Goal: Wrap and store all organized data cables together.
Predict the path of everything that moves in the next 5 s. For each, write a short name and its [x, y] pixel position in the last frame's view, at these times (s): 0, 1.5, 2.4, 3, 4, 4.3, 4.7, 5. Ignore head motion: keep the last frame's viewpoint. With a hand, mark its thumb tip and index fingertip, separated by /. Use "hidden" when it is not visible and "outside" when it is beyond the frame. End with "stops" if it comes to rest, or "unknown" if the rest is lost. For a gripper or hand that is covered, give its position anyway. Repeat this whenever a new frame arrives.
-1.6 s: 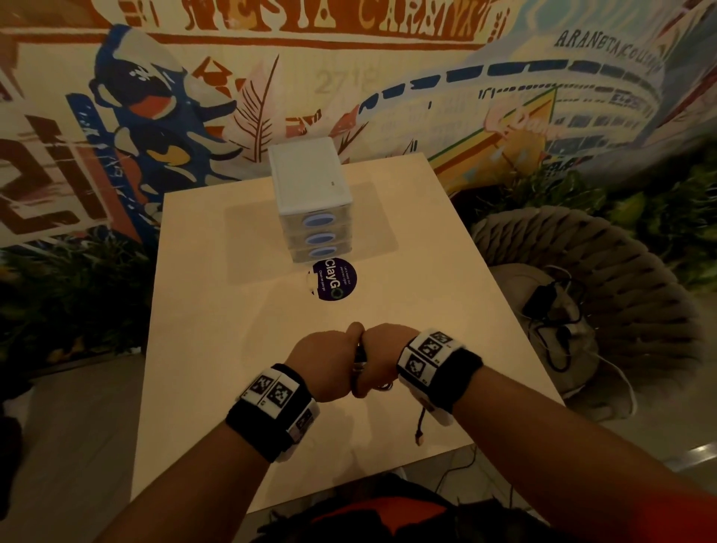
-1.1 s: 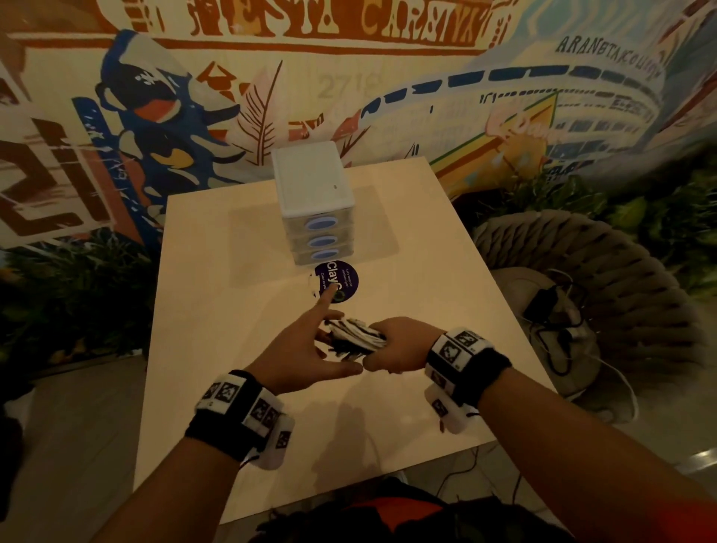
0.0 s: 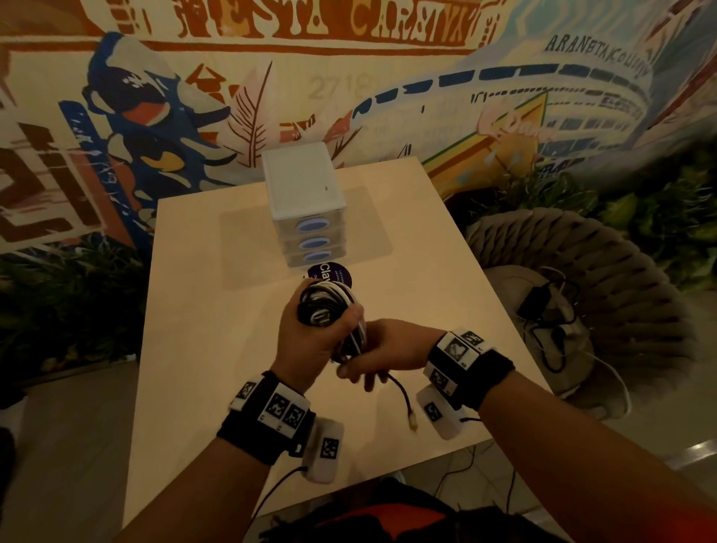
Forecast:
coiled bundle of black and white cables: [332, 315] [310, 318] [314, 330] [316, 336] [296, 303] [278, 244] [305, 246] [301, 242]
left hand: [361, 307]/[339, 298] [338, 295]/[322, 290] [335, 309]/[331, 309] [309, 296]/[332, 308] [314, 296]/[304, 285] [299, 234]/[288, 223] [320, 232]/[317, 220] [315, 224]/[309, 222]
right hand: [340, 371]/[338, 362] [333, 322]/[339, 297] [307, 358]/[307, 303] [301, 343]/[304, 304] [288, 339]/[313, 281] [325, 312]/[325, 301] [328, 260]/[345, 269] [330, 262]/[327, 286]

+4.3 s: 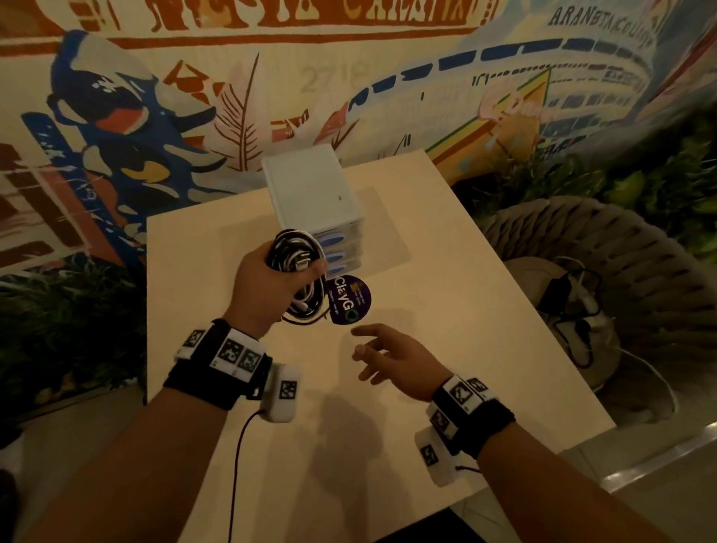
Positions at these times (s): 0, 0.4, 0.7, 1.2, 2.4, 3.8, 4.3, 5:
coiled bundle of black and white cables: [299, 274] [328, 261] [323, 255] [344, 263] [311, 196] [339, 275] stops
clear plastic drawer with blue handle: [339, 269] [339, 269] [339, 269] hidden [334, 280] [356, 262] stops
left hand: [323, 261]/[307, 248] [341, 253]/[336, 239] [335, 245]/[327, 241] [362, 263]/[351, 252] [323, 193]/[313, 183] [348, 274]/[349, 280] [339, 276]/[345, 279] [324, 276]/[320, 290]
right hand: [357, 346]/[353, 331] [351, 282]/[369, 289] [353, 283]/[350, 309] [354, 280]/[343, 291] [342, 277]/[334, 273] [326, 303]/[332, 258] [340, 305]/[346, 271] [330, 308]/[334, 276]

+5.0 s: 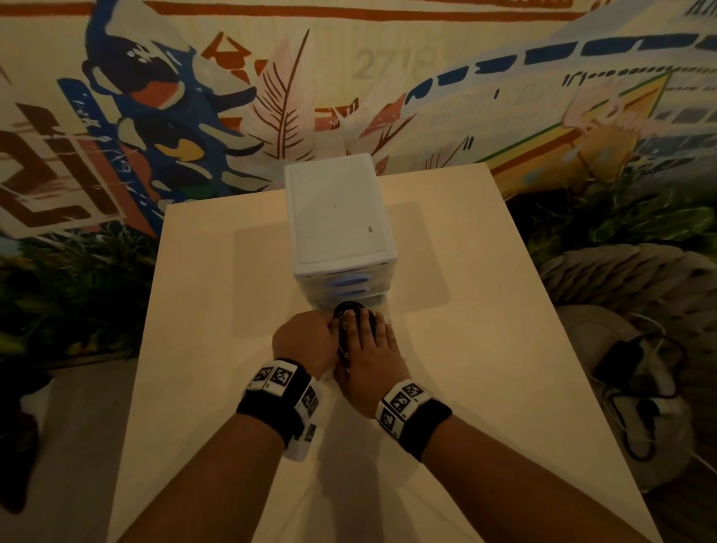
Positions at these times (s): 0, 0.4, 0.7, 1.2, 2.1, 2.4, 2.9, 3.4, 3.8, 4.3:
clear plastic drawer with blue handle: [376, 311] [376, 311] [376, 311] [376, 311] [376, 311] [376, 311] [363, 344] [361, 336] [359, 311] [357, 300]
left hand: [337, 314]/[332, 326] [335, 316]/[327, 324] [334, 330]/[333, 332] [331, 269]/[328, 237] [324, 277]/[328, 246] [326, 277]/[329, 242] [325, 277]/[329, 242] [324, 277]/[329, 245] [323, 278]/[330, 242] [323, 274]/[331, 239]
right hand: [336, 356]/[350, 314] [340, 359]/[342, 317] [336, 361]/[342, 320] [343, 346]/[349, 303] [353, 341]/[353, 306] [354, 342]/[356, 323] [373, 378]/[362, 378] [375, 360]/[360, 353] [366, 319]/[357, 312] [359, 307]/[347, 310]

